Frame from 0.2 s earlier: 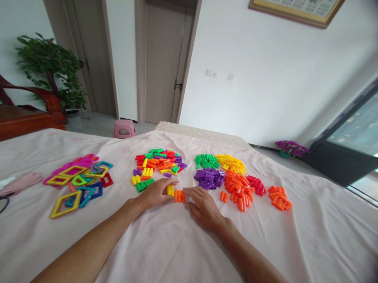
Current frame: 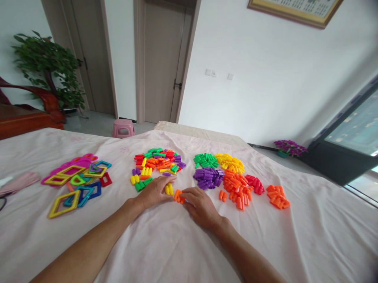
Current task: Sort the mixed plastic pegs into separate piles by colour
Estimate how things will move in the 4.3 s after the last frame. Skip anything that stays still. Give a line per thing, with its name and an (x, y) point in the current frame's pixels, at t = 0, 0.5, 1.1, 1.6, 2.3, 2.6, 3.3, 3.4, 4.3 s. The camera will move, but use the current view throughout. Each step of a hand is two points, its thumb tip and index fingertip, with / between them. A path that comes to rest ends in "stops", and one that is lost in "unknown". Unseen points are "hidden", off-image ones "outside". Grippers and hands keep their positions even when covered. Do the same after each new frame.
bunch of orange pegs: (178, 197) (182, 200) (228, 179) (297, 195) hidden hidden hidden hidden hidden
yellow peg: (171, 189) (172, 187) (172, 186) (172, 186) (172, 185) (173, 185) (181, 195) (185, 193) (239, 153)
yellow peg: (167, 189) (166, 185) (166, 184) (166, 184) (166, 183) (168, 183) (176, 193) (176, 191) (171, 186)
left hand: (173, 198)/(176, 179) (169, 190)/(171, 180) (168, 185)/(170, 182) (167, 186)/(169, 182) (167, 184)/(168, 183) (168, 183)/(168, 183) (177, 192)/(178, 193) (176, 191)/(176, 192) (170, 186)/(172, 187)
right hand: (185, 203)/(179, 197) (182, 205)/(179, 195) (224, 177)/(221, 171) (301, 197)/(302, 195) (297, 201)/(296, 190) (248, 179)/(241, 172) (188, 197)/(184, 194) (191, 194)/(187, 192) (242, 153)/(241, 151)

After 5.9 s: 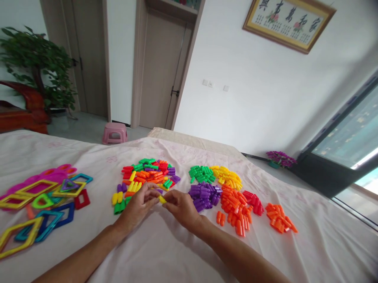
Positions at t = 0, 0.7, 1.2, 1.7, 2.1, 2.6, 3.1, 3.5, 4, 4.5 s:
bunch of yellow pegs: (135, 187) (135, 187) (135, 187) (135, 187) (135, 187) (157, 201) (163, 203) (212, 164) (218, 166) hidden
left hand: (160, 197)/(157, 189) (125, 175)/(122, 169) (129, 175)/(132, 172) (142, 180)/(146, 174) (148, 190)/(145, 190) (155, 194)/(155, 193) (158, 198)/(158, 195) (137, 179)/(138, 174) stops
right hand: (163, 205)/(162, 201) (233, 170)/(231, 168) (214, 173)/(209, 170) (172, 212)/(164, 202) (170, 213)/(162, 207) (168, 208)/(165, 201) (167, 210)/(164, 208) (216, 168)/(215, 169) (222, 167)/(222, 168) (223, 165)/(224, 168)

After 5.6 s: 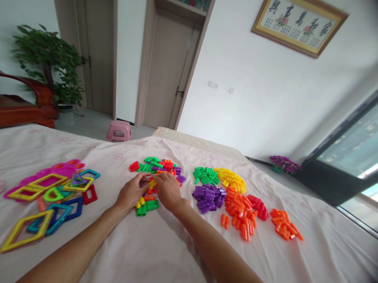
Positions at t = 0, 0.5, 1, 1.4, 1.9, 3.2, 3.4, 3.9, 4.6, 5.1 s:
yellow peg: (152, 184) (164, 182) (239, 168) hidden hidden hidden hidden hidden hidden hidden
green peg: (152, 205) (152, 205) (152, 205) (152, 205) (152, 205) (152, 211) (169, 195) (203, 172) hidden hidden
left hand: (152, 184)/(151, 176) (152, 179)/(153, 176) (152, 181)/(152, 177) (152, 181)/(152, 178) (152, 179)/(153, 177) (147, 177)/(149, 176) stops
right hand: (155, 185)/(152, 177) (171, 184)/(166, 179) (244, 171)/(240, 166) (245, 175)/(240, 169) (239, 173)/(236, 167) (154, 216)/(150, 208) (167, 204)/(163, 197) (209, 176)/(201, 171) (194, 179)/(188, 176) (178, 190)/(175, 182)

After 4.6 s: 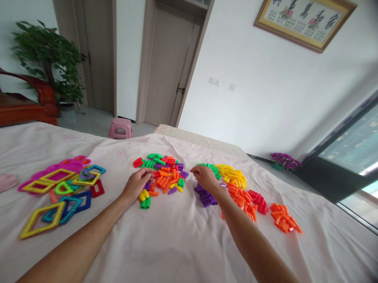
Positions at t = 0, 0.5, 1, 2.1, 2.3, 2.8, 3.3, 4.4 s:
green peg: (181, 182) (181, 181) (209, 167) hidden hidden hidden hidden hidden
left hand: (153, 174)/(154, 172) (153, 174)/(154, 172) (153, 174)/(154, 172) (150, 162)/(149, 155) (155, 155)/(152, 150) (171, 158)/(166, 158) unknown
right hand: (196, 174)/(190, 172) (181, 185)/(178, 177) (208, 170)/(208, 164) (180, 209)/(174, 209) (180, 208)/(174, 210) (180, 210)/(176, 211) (179, 208)/(176, 210) (188, 197)/(183, 188)

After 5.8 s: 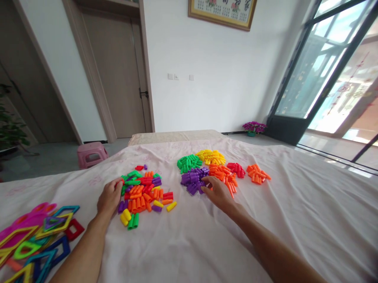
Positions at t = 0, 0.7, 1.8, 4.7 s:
yellow peg: (171, 207) (171, 207) (171, 207) (204, 152)
right hand: (203, 187)/(201, 181) (212, 196)/(209, 189) (208, 189)/(205, 182) (209, 156)/(206, 156)

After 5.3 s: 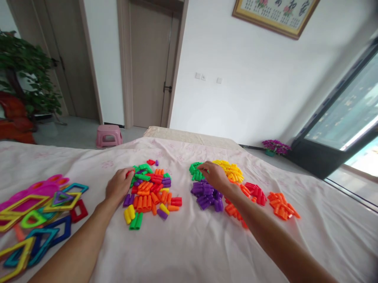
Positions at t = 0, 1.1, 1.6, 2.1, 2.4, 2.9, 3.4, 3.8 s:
red peg: (176, 201) (240, 175) (265, 186) hidden hidden hidden hidden hidden
orange pegs: (174, 208) (174, 208) (174, 208) (174, 208) (174, 208) (167, 199) (171, 207) (176, 212)
right hand: (202, 170)/(197, 170) (243, 174)/(243, 171) (267, 187)/(267, 185) (266, 183)/(265, 187) (239, 175)/(236, 176) (170, 203)/(161, 196) (170, 213)/(173, 205) (174, 220)/(176, 206)

